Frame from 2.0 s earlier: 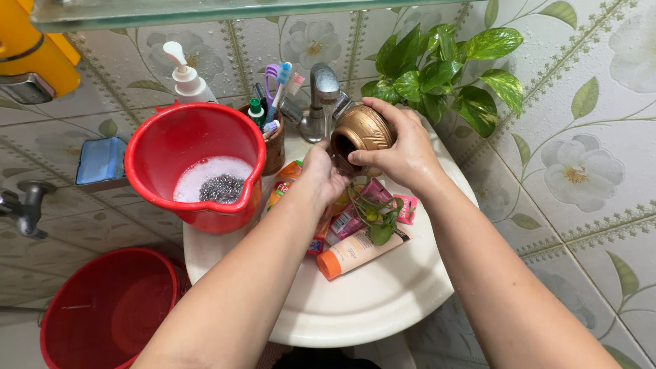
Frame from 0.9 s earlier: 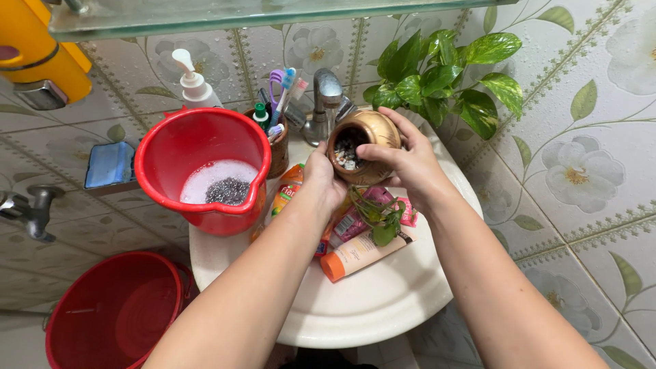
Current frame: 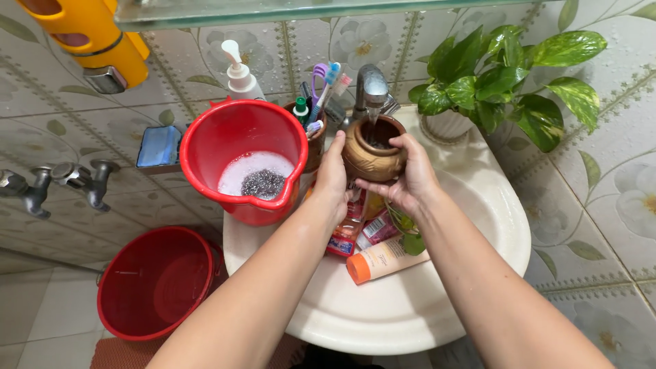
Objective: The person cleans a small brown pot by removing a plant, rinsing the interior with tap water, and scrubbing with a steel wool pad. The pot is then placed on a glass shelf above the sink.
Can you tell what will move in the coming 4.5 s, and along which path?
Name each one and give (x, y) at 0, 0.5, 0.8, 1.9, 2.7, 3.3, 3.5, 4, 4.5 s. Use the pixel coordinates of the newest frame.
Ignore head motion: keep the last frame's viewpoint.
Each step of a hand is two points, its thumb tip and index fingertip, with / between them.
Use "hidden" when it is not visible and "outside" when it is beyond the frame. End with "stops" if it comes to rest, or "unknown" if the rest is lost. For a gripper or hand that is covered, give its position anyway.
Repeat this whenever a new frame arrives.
small brown pot: (374, 150) (374, 153) (377, 152) (376, 156) (372, 159) (380, 160) (387, 166) (397, 171) (406, 153)
left hand: (340, 132)/(355, 140) (338, 128)/(357, 136) (342, 129)/(364, 137) (341, 131)/(352, 132) (340, 129)/(344, 135) (349, 135)/(356, 137) (344, 138)/(363, 136) (333, 148)/(363, 135) (340, 151)/(367, 135)
right hand: (392, 139)/(373, 140) (396, 139)/(379, 136) (398, 140)/(380, 133) (408, 143)/(383, 136) (399, 138)/(369, 142) (415, 135)/(370, 141) (423, 140)/(381, 145) (408, 147)/(405, 140) (407, 133)/(416, 117)

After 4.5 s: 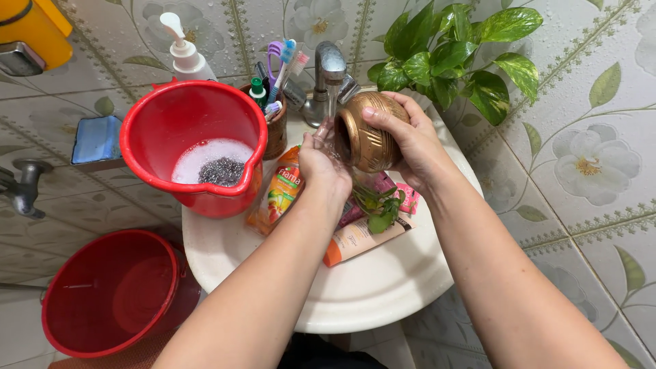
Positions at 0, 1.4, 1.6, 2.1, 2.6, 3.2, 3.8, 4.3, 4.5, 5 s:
small brown pot: (370, 131) (348, 131) (339, 134) (333, 131) (371, 134) (380, 131) (365, 160) (358, 167) (363, 166) (370, 176)
handful of small pebbles: hidden hidden hidden hidden (322, 149) (327, 138) (321, 138) (319, 128) hidden hidden
left hand: (304, 135)/(330, 117) (325, 126)/(348, 109) (323, 130)/(344, 110) (319, 129)/(341, 106) (301, 138)/(316, 117) (309, 123)/(320, 110) (298, 122)/(318, 117) (302, 109)/(322, 112) (334, 98)/(349, 112) (386, 131)/(379, 134)
right hand: (370, 111)/(378, 95) (328, 153)/(349, 89) (323, 165)/(337, 96) (320, 169)/(327, 93) (361, 140)/(393, 101) (406, 127)/(405, 111) (397, 158)/(368, 144) (386, 169)/(359, 153) (387, 168)/(357, 152) (386, 169)/(350, 153)

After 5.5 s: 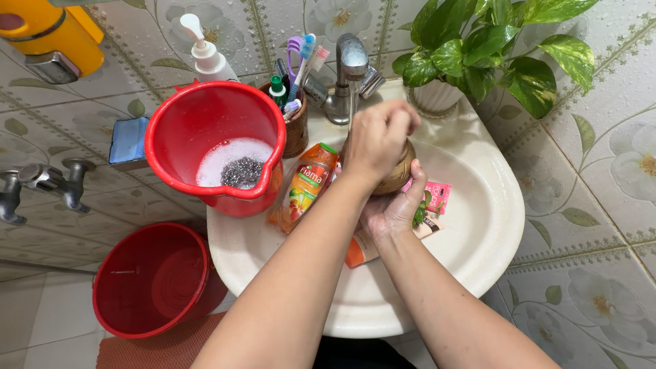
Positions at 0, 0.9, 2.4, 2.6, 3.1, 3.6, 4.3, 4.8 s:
small brown pot: (393, 167) (382, 144) (357, 125) (351, 127) (350, 145) (357, 145) stops
left hand: (401, 111)/(412, 122) (375, 118)/(390, 111) (331, 107)/(352, 118) (318, 112)/(356, 120) (328, 120)/(341, 129) (327, 120)/(341, 130) (331, 122)/(345, 131) (332, 123)/(342, 132)
right hand: (418, 162)/(383, 147) (403, 138)/(363, 128) (391, 103)/(353, 115) (384, 102)/(367, 127) (354, 129)/(335, 125) (348, 136)/(342, 136) (352, 144)/(346, 143) (354, 142)/(345, 143)

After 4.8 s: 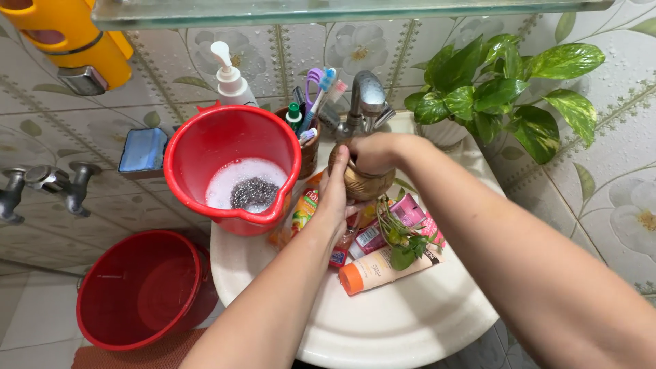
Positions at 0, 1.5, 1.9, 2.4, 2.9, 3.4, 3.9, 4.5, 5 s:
small brown pot: (365, 174) (336, 213) (345, 202) (362, 184) (368, 176) (370, 177) (370, 180) (364, 171) (370, 180)
left hand: (342, 148)/(350, 155) (307, 177)/(323, 192) (309, 172)/(328, 185) (327, 154)/(356, 166) (338, 146)/(353, 154) (336, 144)/(355, 154) (341, 148)/(353, 157) stops
right hand: (360, 167)/(351, 166) (228, 172)/(224, 181) (218, 166)/(218, 172) (333, 129)/(340, 147) (384, 157)/(365, 154) (372, 164)/(363, 161) (368, 170)/(365, 172) (345, 198)/(362, 177) (348, 184)/(361, 175)

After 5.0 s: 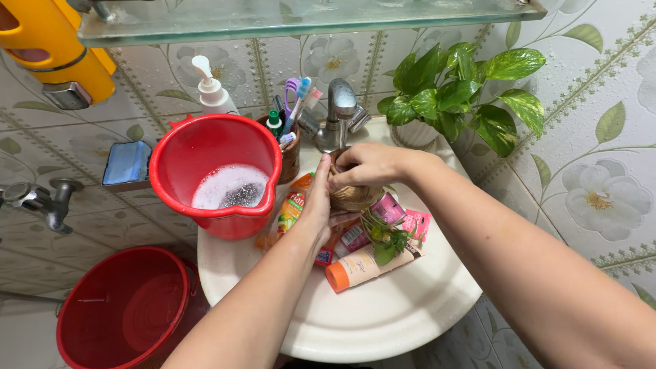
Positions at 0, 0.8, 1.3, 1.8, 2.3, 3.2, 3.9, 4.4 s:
small brown pot: (355, 187) (341, 176) (340, 173) (341, 169) (343, 171) (356, 166) (369, 156) (368, 155)
left hand: (326, 156)/(341, 165) (318, 151)/(324, 163) (341, 148)/(315, 155) (347, 143)/(311, 149) (356, 150)/(313, 148) (374, 145)/(326, 142) (395, 141)/(342, 128) (399, 142)/(342, 129)
right hand: (333, 190)/(345, 182) (400, 151)/(379, 145) (390, 164)/(377, 156) (388, 165)/(378, 156) (387, 169)/(378, 159) (406, 175)/(393, 155) (412, 169)/(399, 148) (405, 167)/(393, 148)

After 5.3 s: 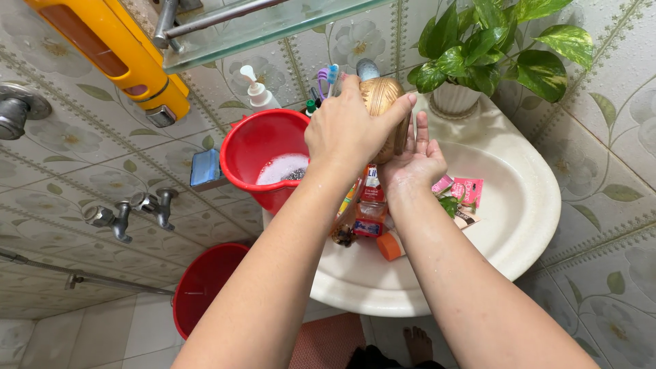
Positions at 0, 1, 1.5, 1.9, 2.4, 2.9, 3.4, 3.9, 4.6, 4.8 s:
small brown pot: (384, 116) (370, 140) (375, 137) (383, 135) (375, 136) (372, 144) (380, 139) (379, 141) (380, 169) (379, 179)
left hand: (412, 98)/(353, 93) (338, 130)/(368, 132) (339, 122)/(371, 126) (369, 121)/(375, 124) (362, 121)/(365, 133) (365, 138)/(358, 144) (370, 132)/(371, 137) (370, 134)/(371, 140) (373, 167)/(360, 164) (379, 180)/(351, 170)
right hand: (433, 143)/(423, 116) (414, 112)/(406, 105) (368, 152)/(379, 106) (408, 108)/(398, 108) (392, 117)/(387, 121) (468, 150)/(462, 145) (412, 158)/(410, 156) (414, 153)/(410, 152) (424, 159)/(421, 156) (424, 158)/(420, 155)

